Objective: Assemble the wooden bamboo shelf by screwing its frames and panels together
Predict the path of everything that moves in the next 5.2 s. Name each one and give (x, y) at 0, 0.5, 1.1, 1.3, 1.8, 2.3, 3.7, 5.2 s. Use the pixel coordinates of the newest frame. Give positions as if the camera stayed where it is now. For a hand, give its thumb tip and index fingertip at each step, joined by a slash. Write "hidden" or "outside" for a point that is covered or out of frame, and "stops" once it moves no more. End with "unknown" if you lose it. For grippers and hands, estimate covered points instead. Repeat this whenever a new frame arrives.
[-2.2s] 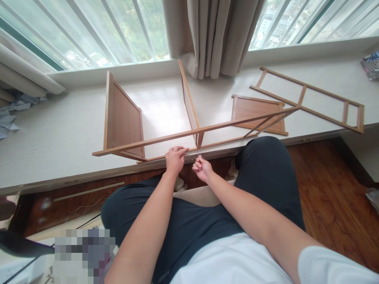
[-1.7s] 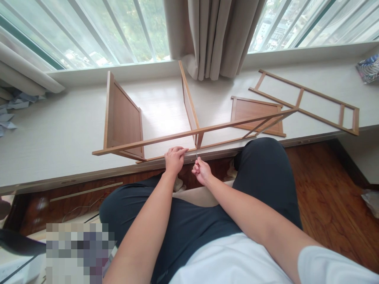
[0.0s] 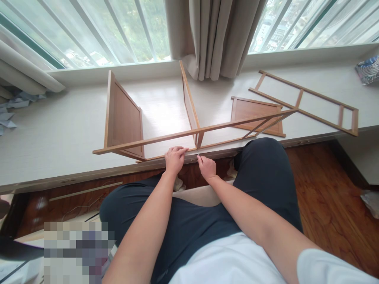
left hand: (184, 153)/(189, 149) (184, 152)/(188, 150) (184, 152)/(188, 149) (184, 152)/(188, 149) (184, 152)/(188, 149) (184, 152)/(188, 149) (178, 154)/(184, 149) (166, 153)/(165, 149)
right hand: (198, 157)/(199, 164) (197, 156)/(196, 163) (198, 155)/(195, 162) (198, 154)/(195, 162) (198, 154)/(196, 162) (198, 154)/(197, 162) (196, 157)/(194, 165) (296, 129)/(303, 133)

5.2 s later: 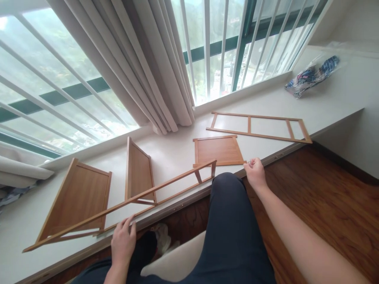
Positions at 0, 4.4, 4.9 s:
left hand: (134, 221)/(136, 215) outside outside

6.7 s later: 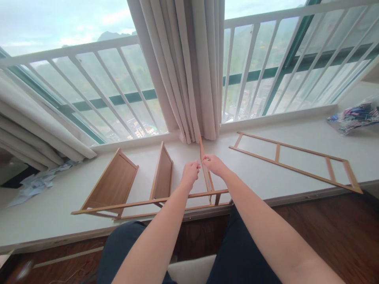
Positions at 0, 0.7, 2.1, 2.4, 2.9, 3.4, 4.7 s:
small bamboo shelf panel: (206, 170) (206, 169) (216, 167) stops
right hand: (203, 163)/(204, 165) (201, 162)/(203, 167) (225, 200)/(222, 205) (227, 200)/(223, 204) (225, 196)/(222, 199) (225, 195)/(222, 201) (229, 202)/(223, 203)

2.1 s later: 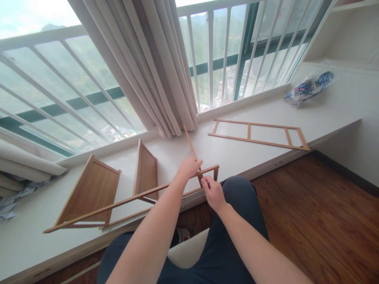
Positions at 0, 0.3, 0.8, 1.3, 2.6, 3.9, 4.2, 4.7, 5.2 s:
right hand: (203, 179)/(202, 185) (204, 179)/(203, 184) (203, 176)/(201, 180) (203, 176)/(202, 182) (208, 181)/(203, 184) (203, 189)/(199, 182) stops

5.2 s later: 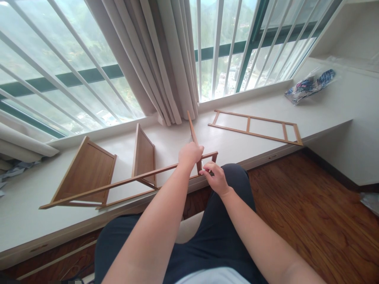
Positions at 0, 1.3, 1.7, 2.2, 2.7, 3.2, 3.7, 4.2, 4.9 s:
right hand: (202, 171)/(203, 171) (201, 169)/(202, 177) (203, 166)/(193, 178) (206, 164)/(191, 177) (210, 169)/(208, 171) (202, 175)/(206, 173) (203, 173)/(207, 174) (205, 172)/(206, 173) (206, 170)/(206, 173)

